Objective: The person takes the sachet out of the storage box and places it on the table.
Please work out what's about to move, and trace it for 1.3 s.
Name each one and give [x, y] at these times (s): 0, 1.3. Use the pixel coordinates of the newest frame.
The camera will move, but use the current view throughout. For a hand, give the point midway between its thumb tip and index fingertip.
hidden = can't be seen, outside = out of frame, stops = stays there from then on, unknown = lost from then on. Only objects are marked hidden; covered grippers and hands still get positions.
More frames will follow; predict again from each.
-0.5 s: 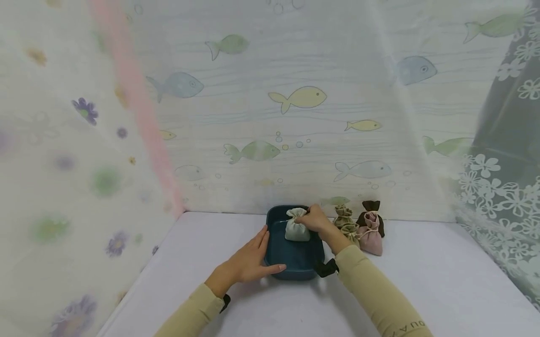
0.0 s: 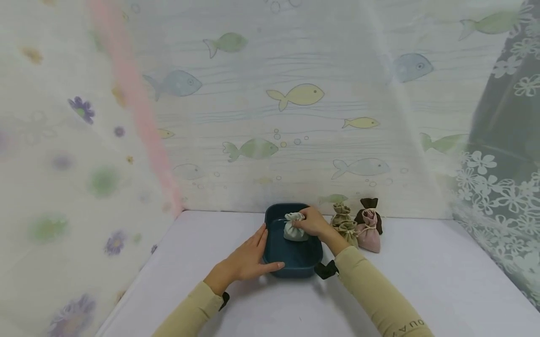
pale green drawstring sachet: [295, 229] [347, 241]
right hand: [293, 225] [345, 235]

